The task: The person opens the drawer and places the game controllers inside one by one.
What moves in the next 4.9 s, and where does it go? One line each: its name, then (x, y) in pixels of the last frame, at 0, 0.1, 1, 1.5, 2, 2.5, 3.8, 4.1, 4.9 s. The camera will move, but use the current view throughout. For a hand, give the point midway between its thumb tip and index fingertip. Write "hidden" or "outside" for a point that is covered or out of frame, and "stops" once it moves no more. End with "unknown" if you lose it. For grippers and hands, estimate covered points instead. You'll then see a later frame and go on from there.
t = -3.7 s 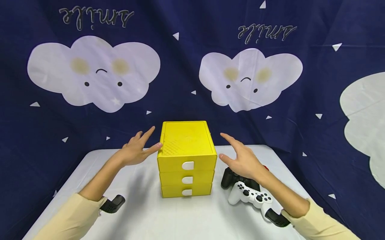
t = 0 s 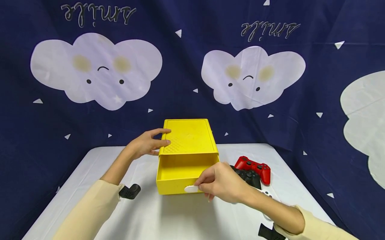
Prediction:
white game controller: (265, 197) (265, 197) (265, 197) (265, 197) (265, 197) (265, 197) (265, 197) (265, 197) (252, 197)
right hand: (198, 189) (198, 190) (197, 196) (198, 197) (202, 183) (219, 157) (256, 182) (258, 190) (256, 196)

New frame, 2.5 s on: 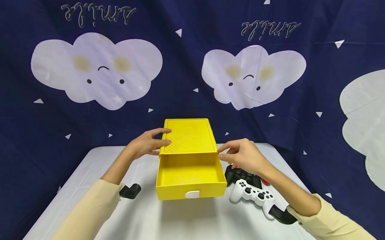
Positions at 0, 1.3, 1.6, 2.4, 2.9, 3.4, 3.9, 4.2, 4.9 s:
white game controller: (253, 195) (253, 195) (253, 195) (253, 194) (253, 194) (254, 192) (252, 179) (251, 169) (250, 151)
right hand: (219, 157) (257, 182) (258, 190) (257, 196) (258, 197) (259, 194) (257, 180) (257, 170) (255, 153)

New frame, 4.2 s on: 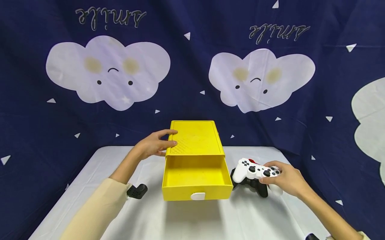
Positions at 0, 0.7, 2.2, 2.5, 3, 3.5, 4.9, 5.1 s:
white game controller: (257, 172) (256, 154) (210, 152) (206, 156) (199, 161) (197, 165) (196, 170) (196, 170)
right hand: (263, 174) (261, 156) (215, 155) (211, 158) (204, 162) (202, 165) (200, 173) (201, 174)

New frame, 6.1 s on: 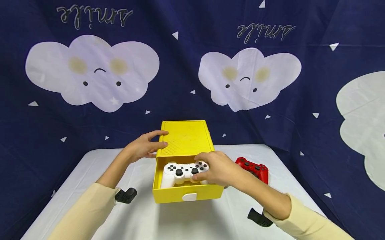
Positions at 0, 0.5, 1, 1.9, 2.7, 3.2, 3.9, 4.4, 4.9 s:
yellow drawer with white handle: (188, 186) (188, 186) (188, 186) (188, 185) (187, 178) (187, 172) (187, 168) (186, 166) (186, 163)
right hand: (194, 170) (203, 169) (209, 169) (208, 169) (206, 163) (206, 161) (206, 158) stops

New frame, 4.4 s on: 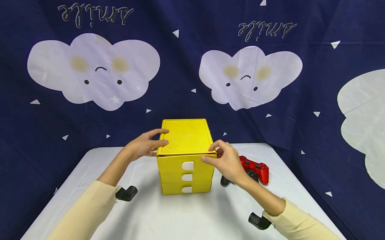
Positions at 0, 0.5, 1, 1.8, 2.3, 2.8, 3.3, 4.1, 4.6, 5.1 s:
yellow drawer with white handle: (186, 177) (186, 177) (186, 177) (186, 177) (186, 177) (185, 173) (185, 176) (187, 185) (188, 192) (187, 197)
right hand: (207, 156) (206, 155) (206, 156) (200, 168) (192, 179) (191, 178) (192, 179) (194, 194) (196, 202) (196, 210)

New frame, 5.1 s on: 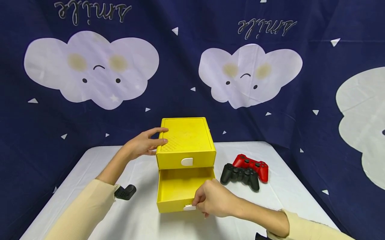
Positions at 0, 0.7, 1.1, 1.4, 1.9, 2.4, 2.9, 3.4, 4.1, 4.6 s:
right hand: (197, 209) (200, 214) (202, 193) (213, 182) (236, 172) (247, 169) (247, 174) (245, 175) stops

